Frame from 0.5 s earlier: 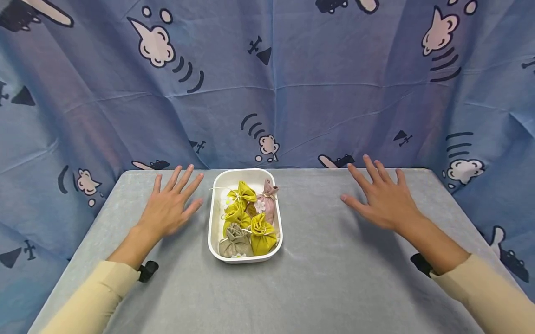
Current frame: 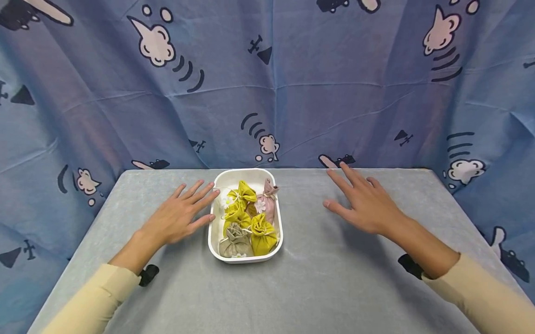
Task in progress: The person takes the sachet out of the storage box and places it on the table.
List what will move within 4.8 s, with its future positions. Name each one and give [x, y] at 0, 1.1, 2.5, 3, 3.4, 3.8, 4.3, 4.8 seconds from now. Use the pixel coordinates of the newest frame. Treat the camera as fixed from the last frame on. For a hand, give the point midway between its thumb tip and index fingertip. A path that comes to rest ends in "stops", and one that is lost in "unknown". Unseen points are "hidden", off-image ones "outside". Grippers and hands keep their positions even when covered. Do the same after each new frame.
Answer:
yellow sachet: [263, 237] [263, 237] [263, 237] [260, 237] [263, 234] [269, 219] [301, 195] [322, 198]
right hand: [334, 186] [291, 215] [263, 227] [265, 228] [268, 223] [276, 206] [307, 184] [330, 186]

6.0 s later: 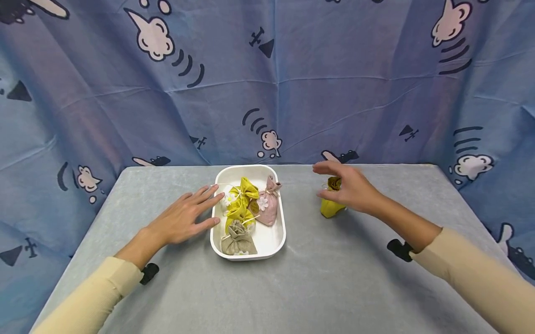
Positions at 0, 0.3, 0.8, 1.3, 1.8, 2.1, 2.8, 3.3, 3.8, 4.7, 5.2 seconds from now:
gray-beige sachet: [239, 240] [239, 240] [239, 240] [239, 240] [239, 240] [239, 240] [239, 240] [233, 240] [240, 237] [271, 203] [293, 186]
right hand: [323, 182] [298, 194] [271, 214] [255, 230] [246, 235] [242, 235] [238, 238] [238, 236] [242, 232] [274, 193] [299, 177]

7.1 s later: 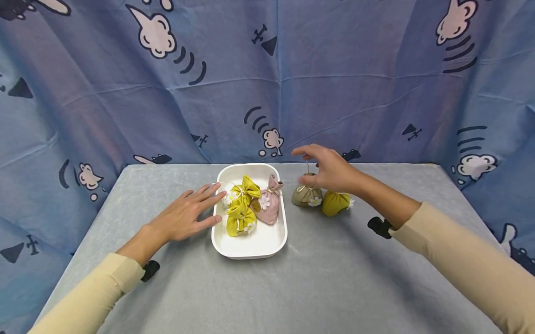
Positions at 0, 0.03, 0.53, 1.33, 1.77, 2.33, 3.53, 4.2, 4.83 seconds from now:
yellow sachet: [241, 220] [241, 220] [241, 220] [241, 220] [241, 220] [235, 216] [268, 204] [294, 200] [310, 204]
right hand: [304, 168] [303, 168] [276, 182] [248, 205] [244, 210] [244, 214] [275, 193] [302, 188] [316, 192]

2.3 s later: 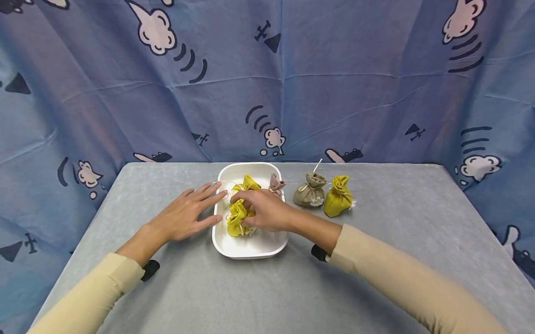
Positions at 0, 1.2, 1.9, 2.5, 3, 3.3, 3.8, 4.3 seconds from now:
yellow sachet: [239, 220] [272, 205] [297, 202] [313, 206] [315, 212] [315, 215] [314, 221] [314, 221]
right hand: [246, 214] [278, 193] [305, 189] [319, 193] [323, 200] [322, 203] [313, 189] [300, 176]

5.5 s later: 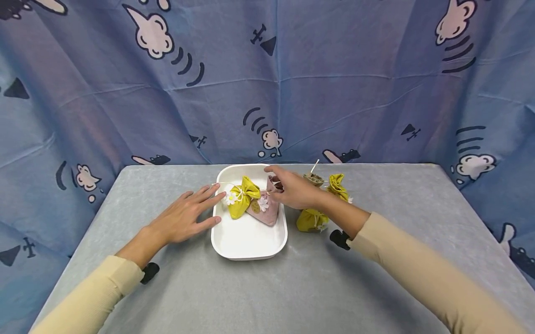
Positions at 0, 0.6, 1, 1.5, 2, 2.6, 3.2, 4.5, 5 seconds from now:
pink sachet: [265, 206] [263, 208] [260, 212] [260, 214] [264, 211] [279, 199] [315, 181] [374, 187] [367, 201]
right hand: [275, 182] [273, 189] [266, 195] [264, 195] [266, 190] [285, 176] [323, 153] [390, 160] [382, 178]

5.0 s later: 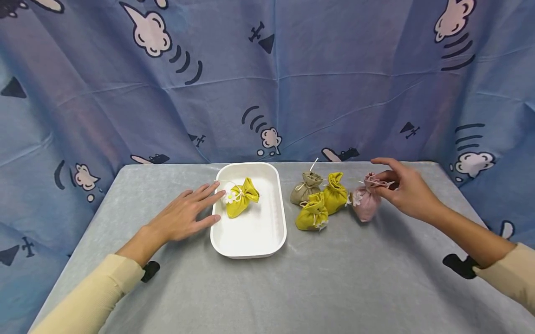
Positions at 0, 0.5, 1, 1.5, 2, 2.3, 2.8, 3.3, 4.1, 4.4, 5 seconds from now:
right hand: [380, 176] [375, 179] [364, 169] [337, 164] [305, 169] [289, 173] [274, 180] [265, 184] [254, 187] [250, 188] [244, 191]

